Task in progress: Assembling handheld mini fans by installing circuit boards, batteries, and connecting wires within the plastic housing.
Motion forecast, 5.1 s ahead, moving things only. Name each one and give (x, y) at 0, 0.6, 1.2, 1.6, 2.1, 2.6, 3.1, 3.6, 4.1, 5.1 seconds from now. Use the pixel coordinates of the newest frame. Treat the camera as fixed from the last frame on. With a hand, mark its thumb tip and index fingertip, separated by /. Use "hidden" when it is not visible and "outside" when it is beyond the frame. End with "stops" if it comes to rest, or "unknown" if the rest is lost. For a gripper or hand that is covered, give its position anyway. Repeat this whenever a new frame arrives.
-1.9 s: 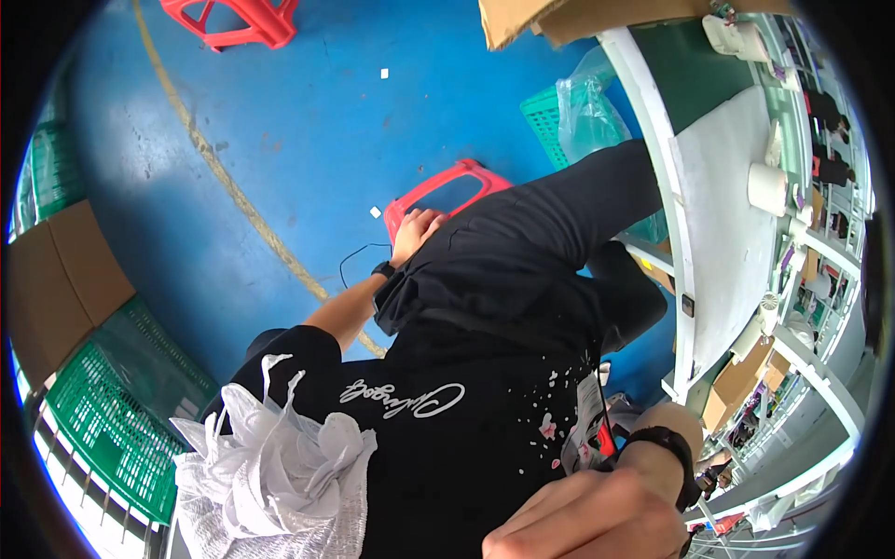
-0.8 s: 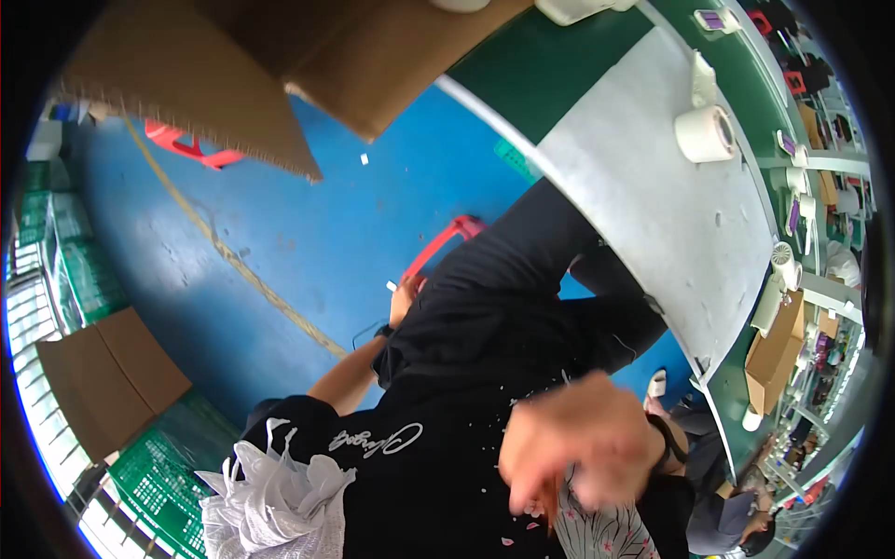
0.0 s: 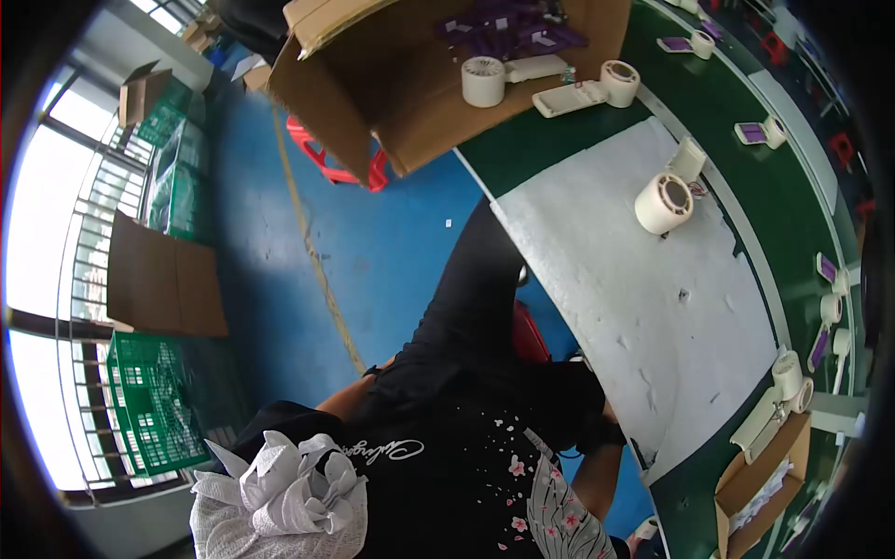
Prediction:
left hand: (413, 353)/(413, 349) (395, 256)/(380, 235) (387, 276)/(385, 257) (380, 295)/(380, 280) (379, 276)/(384, 264) (395, 257)/(391, 245) (424, 244)/(424, 232) (436, 319)/(465, 303) (514, 35)/(500, 21) (489, 53)/(476, 48)
right hand: (609, 375)/(607, 379) (523, 281)/(529, 297) (506, 204)/(507, 212) (634, 144)/(633, 146) (597, 208)/(600, 216) (487, 281)/(495, 285) (517, 308)/(514, 321) (541, 456)/(541, 412) (693, 309)/(686, 320) (685, 309)/(679, 317)

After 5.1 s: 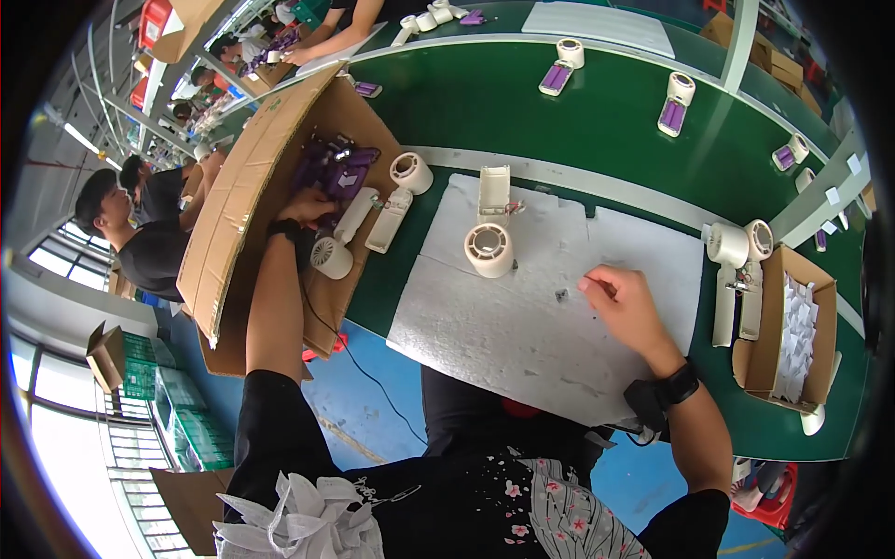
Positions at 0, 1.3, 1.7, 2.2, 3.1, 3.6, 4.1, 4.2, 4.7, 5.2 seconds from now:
white mini fan with open handle and wired circuit board: (491, 231) (491, 231) (491, 231) (581, 266) (593, 253) (582, 262) (581, 260) (581, 260) stops
purple battery pack with wire lead: hidden (595, 289) (618, 301) (648, 319) (617, 308) hidden hidden hidden hidden (624, 313)
left hand: (337, 206)/(328, 206) (584, 312)/(599, 274) (507, 255)/(494, 216) (541, 253)/(563, 248) (561, 293)/(574, 270) (550, 298)/(567, 268) (544, 291)/(569, 279) (543, 291)/(569, 283) (564, 292)/(580, 282) (564, 288)/(584, 277)
right hand: (581, 284)/(585, 291) (614, 261)/(581, 275) (641, 242)/(620, 271) (614, 265)/(605, 263) (594, 290)/(599, 274) (574, 291)/(572, 282) (572, 296)/(575, 292) (573, 299)/(576, 296) (583, 302)/(580, 292) (599, 297)/(596, 290)

